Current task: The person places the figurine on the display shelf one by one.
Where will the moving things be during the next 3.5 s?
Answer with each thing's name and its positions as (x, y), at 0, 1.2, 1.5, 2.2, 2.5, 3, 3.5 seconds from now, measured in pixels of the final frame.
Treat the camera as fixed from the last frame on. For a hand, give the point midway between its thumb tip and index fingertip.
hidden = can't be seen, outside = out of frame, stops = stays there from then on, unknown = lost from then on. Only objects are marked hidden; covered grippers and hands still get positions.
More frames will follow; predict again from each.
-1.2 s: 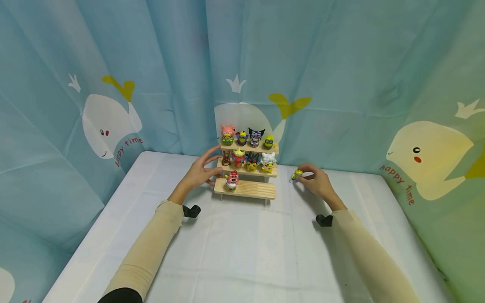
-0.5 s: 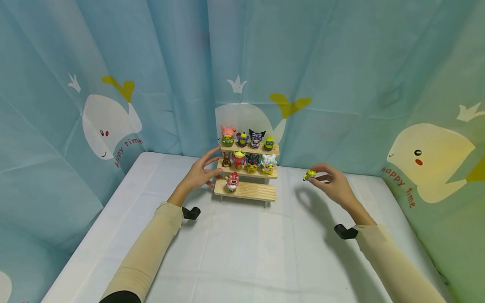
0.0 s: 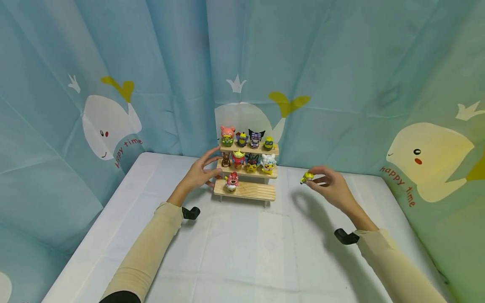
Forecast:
small green alien figurine: (308, 177) (260, 186) (252, 187) (249, 187) stops
left hand: (229, 158) (229, 158) (229, 158) (230, 158) (230, 158) (230, 158) (217, 162)
right hand: (316, 178) (268, 186) (261, 187) (257, 186) (257, 186) (257, 186) (271, 189)

